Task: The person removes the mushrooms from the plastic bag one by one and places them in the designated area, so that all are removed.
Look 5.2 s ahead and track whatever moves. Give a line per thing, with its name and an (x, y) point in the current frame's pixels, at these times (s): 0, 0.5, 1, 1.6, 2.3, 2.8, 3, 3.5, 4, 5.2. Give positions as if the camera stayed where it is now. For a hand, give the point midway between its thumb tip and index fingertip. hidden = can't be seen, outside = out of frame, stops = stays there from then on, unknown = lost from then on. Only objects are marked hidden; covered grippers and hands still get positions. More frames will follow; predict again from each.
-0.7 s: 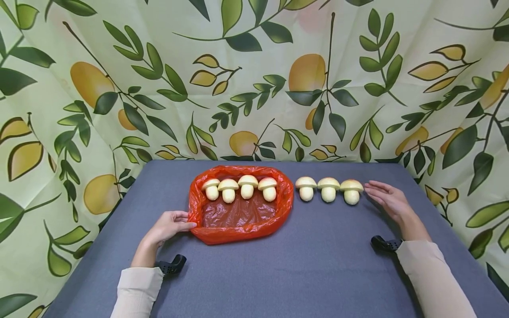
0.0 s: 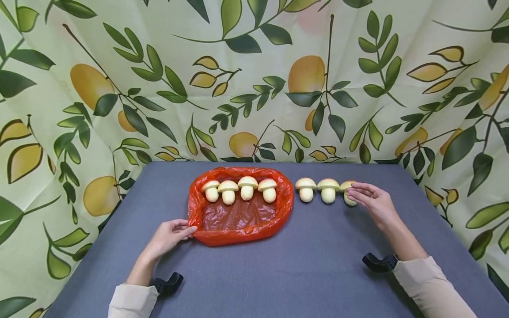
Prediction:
cream toy mushroom with orange cap: (268, 189) (268, 189) (268, 189) (268, 189) (268, 189) (264, 194) (264, 195) (264, 195) (264, 195) (277, 195)
left hand: (195, 230) (195, 230) (197, 231) (199, 231) (198, 231) (199, 228) (199, 229) (194, 226) (193, 225) (192, 218)
right hand: (355, 190) (315, 199) (289, 194) (273, 186) (268, 182) (268, 190) (267, 191) (266, 190) (267, 191) (282, 190)

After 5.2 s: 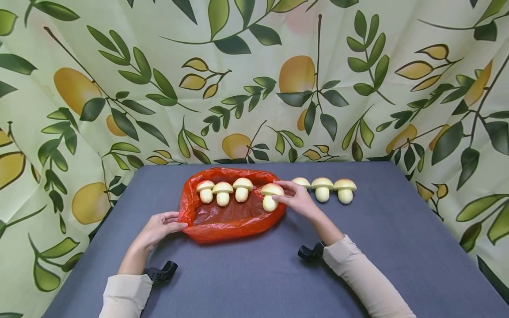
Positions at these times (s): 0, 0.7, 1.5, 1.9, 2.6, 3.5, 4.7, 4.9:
cream toy mushroom with orange cap: (271, 196) (285, 197) (299, 205) (302, 209) stops
right hand: (276, 191) (290, 192) (304, 200) (307, 204) (308, 207) (307, 205) (316, 202) (317, 199)

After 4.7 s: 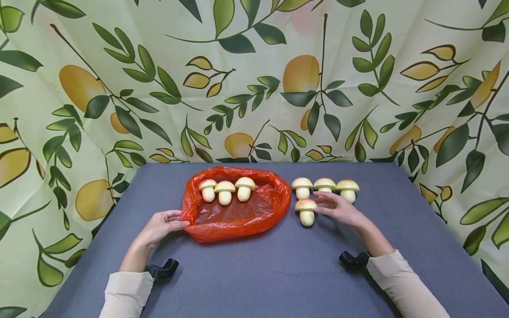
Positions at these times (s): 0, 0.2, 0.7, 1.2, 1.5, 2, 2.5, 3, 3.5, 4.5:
right hand: (318, 202) (320, 199) (314, 198) (298, 198) (287, 200) (271, 198) (258, 196) (255, 192) (251, 194) (247, 193)

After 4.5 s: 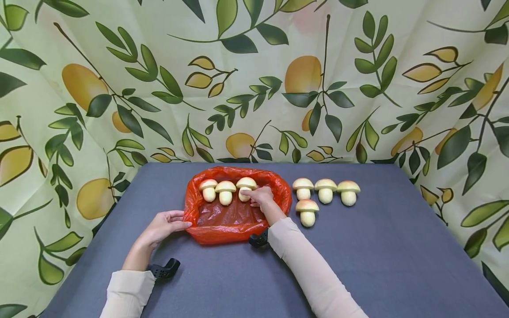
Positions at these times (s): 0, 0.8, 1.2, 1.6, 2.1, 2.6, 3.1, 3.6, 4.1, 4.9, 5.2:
cream toy mushroom with orange cap: (246, 188) (247, 189) (246, 189) (246, 188) (249, 187) (255, 186) (263, 188) (275, 189) (293, 193) (315, 197) (323, 201)
right hand: (248, 193) (248, 194) (248, 194) (248, 194) (253, 193) (259, 191) (267, 194) (279, 197) (297, 201) (319, 204) (327, 208)

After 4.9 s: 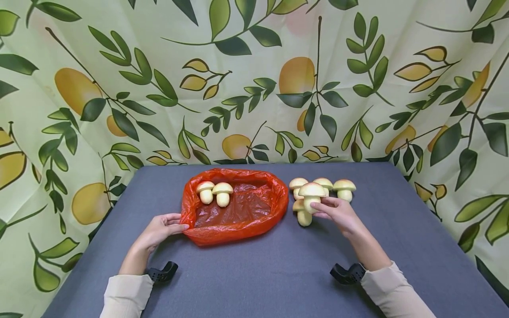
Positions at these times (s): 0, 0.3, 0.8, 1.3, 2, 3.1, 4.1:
cream toy mushroom with orange cap: (312, 196) (319, 200) (329, 203) (328, 207) stops
right hand: (316, 203) (323, 207) (332, 211) (331, 217) (333, 217) (334, 219) (338, 218)

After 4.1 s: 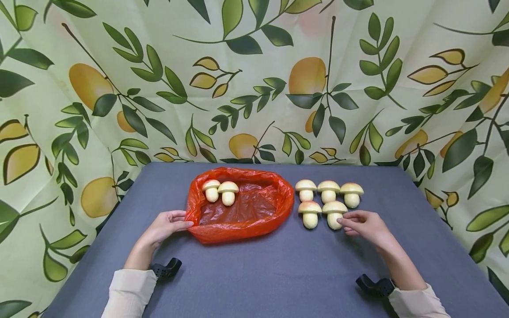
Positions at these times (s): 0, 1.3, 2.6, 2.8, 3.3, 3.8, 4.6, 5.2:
right hand: (345, 222) (305, 212) (262, 205) (256, 203) (243, 201) (236, 196) (231, 197) (228, 198)

